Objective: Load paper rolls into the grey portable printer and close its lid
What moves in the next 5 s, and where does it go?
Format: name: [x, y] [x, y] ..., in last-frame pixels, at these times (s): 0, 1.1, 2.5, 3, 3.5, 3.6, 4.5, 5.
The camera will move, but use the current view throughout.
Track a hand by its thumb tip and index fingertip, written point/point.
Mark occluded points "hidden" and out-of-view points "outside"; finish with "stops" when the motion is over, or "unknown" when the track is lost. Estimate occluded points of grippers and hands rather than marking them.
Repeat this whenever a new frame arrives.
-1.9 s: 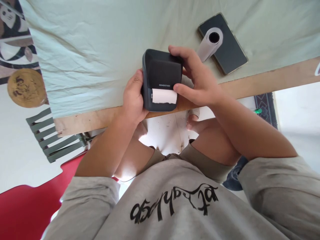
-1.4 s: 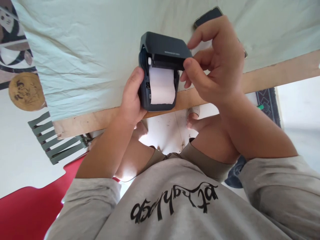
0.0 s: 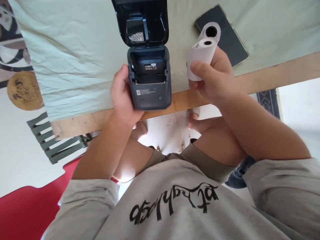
grey portable printer: [149, 70] [152, 71] [152, 73] [153, 71] [157, 77] [156, 78] [158, 72] [157, 80]
white paper roll with narrow core: [201, 59] [181, 65] stops
white paper roll with wide black core: [210, 34] [208, 41] [226, 27] [220, 23] [165, 59] [162, 64] [158, 86] [160, 97]
left hand: [125, 62]/[145, 63] [130, 64]/[147, 68] [120, 57]/[147, 68] [126, 58]/[150, 68] [132, 64]/[151, 71] [139, 68]/[150, 71] [158, 88]/[151, 71] [159, 91]/[151, 67]
right hand: [190, 67]/[191, 60] [203, 55]/[201, 28] [225, 46]/[222, 23] [216, 34]/outside [170, 74]/[162, 58] [170, 75]/[166, 63] [167, 100]/[170, 92] [170, 84]/[171, 81]

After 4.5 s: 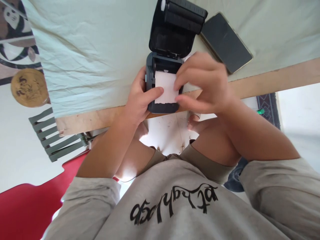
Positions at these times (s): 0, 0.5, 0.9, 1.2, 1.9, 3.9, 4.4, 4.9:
grey portable printer: [166, 72] [166, 79] [165, 83] [164, 82] [165, 80] [157, 70] stops
white paper roll with wide black core: [166, 85] [167, 95] [166, 104] [166, 103] [163, 98] [233, 33] [206, 51] [206, 50]
left hand: [165, 87]/[159, 71] [166, 90]/[159, 67] [166, 78]/[164, 72] [164, 81]/[162, 72] [142, 64]/[157, 73] [137, 60]/[156, 64] stops
right hand: [174, 99]/[177, 91] [178, 83]/[179, 80] [172, 91]/[167, 77] [172, 90]/[165, 77] [172, 94]/[165, 79] [220, 39]/[222, 34] [194, 70]/[200, 38] [188, 75]/[182, 49]

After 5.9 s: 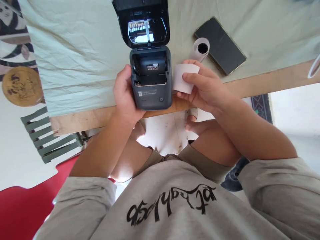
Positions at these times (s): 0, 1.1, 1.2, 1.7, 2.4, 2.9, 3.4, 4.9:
grey portable printer: [150, 69] [156, 71] [158, 71] [159, 73] [164, 70] [163, 82] [162, 83] [164, 69]
white paper roll with narrow core: [185, 78] [192, 57] [187, 51] [164, 74] [164, 86] [167, 100] [164, 102] [165, 81]
left hand: [127, 63]/[148, 64] [130, 57]/[157, 64] [131, 59]/[157, 66] [145, 67]/[153, 75] [163, 92]/[153, 58] [163, 93]/[152, 60] [158, 82]/[156, 66] [150, 72]/[157, 60]
right hand: [181, 74]/[185, 67] [190, 60]/[194, 38] [184, 62]/[189, 43] [173, 77]/[168, 77] [188, 58]/[192, 27] [173, 89]/[174, 54] [167, 95]/[166, 57] [183, 57]/[194, 61]

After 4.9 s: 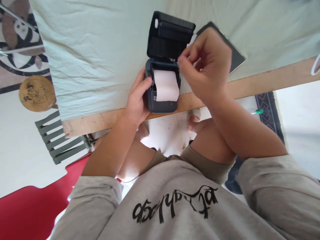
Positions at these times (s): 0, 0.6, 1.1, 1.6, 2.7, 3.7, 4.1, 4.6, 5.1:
grey portable printer: [164, 73] [166, 78] [158, 71] [154, 69] stops
white paper roll with narrow core: [166, 83] [167, 90] [188, 72] [179, 83] [171, 96] [160, 106] [162, 106] [241, 25] [216, 48]
left hand: [151, 76]/[158, 65] [155, 81]/[157, 68] [149, 72]/[149, 64] unknown
right hand: [182, 61]/[192, 65] [171, 92]/[170, 81] [192, 78]/[185, 67] [182, 67]/[177, 78] [170, 103]/[169, 89] [164, 121]/[161, 98] [162, 109]/[156, 100] [232, 32]/[236, 30] [205, 61]/[209, 48]

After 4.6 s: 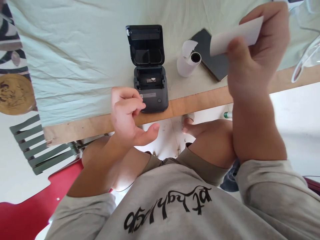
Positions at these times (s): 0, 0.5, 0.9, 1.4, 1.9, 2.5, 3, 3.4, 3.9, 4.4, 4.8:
grey portable printer: [150, 75] [150, 75] [150, 75] [150, 75] [150, 75] [150, 75] [144, 76] [147, 77] [154, 78] [158, 85] [157, 80]
white paper roll with narrow core: [236, 37] [210, 56] [205, 62] stops
white paper roll with wide black core: [190, 63] [190, 63] [192, 63] [205, 41] [178, 82] [177, 72] [158, 61] [184, 52] [184, 71] [164, 74] [160, 86]
left hand: [187, 118]/[171, 108] [178, 121]/[166, 111] [174, 121]/[160, 112] [157, 121]/[146, 114] unknown
right hand: [226, 43]/[230, 41] [199, 67]/[203, 55] [191, 72]/[197, 48] [192, 74]/[190, 61] [177, 82]/[178, 63] [180, 62]/[172, 71] [177, 46]/[153, 56] [197, 41]/[189, 39] [186, 65]/[180, 47] [166, 86]/[151, 65] [164, 86]/[162, 91]

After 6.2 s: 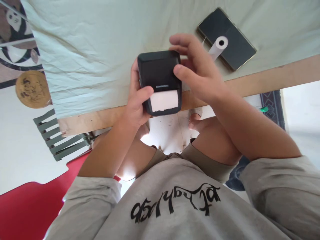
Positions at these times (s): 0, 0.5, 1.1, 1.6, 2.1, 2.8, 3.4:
grey portable printer: [160, 83] [161, 87] [161, 81] [162, 83] [167, 75] [171, 71] [158, 67]
white paper roll with wide black core: [164, 101] [161, 106] [162, 99] [162, 103] [167, 86] [171, 92] [201, 55]
left hand: [155, 83]/[145, 57] [150, 74]/[152, 61] [136, 69]/[159, 69] [133, 67]/[159, 74] [145, 70]/[166, 72] [155, 72]/[166, 70] [139, 65]/[159, 69]
right hand: [175, 69]/[167, 48] [164, 86]/[162, 58] [167, 86]/[164, 48] [166, 97]/[166, 50] unknown

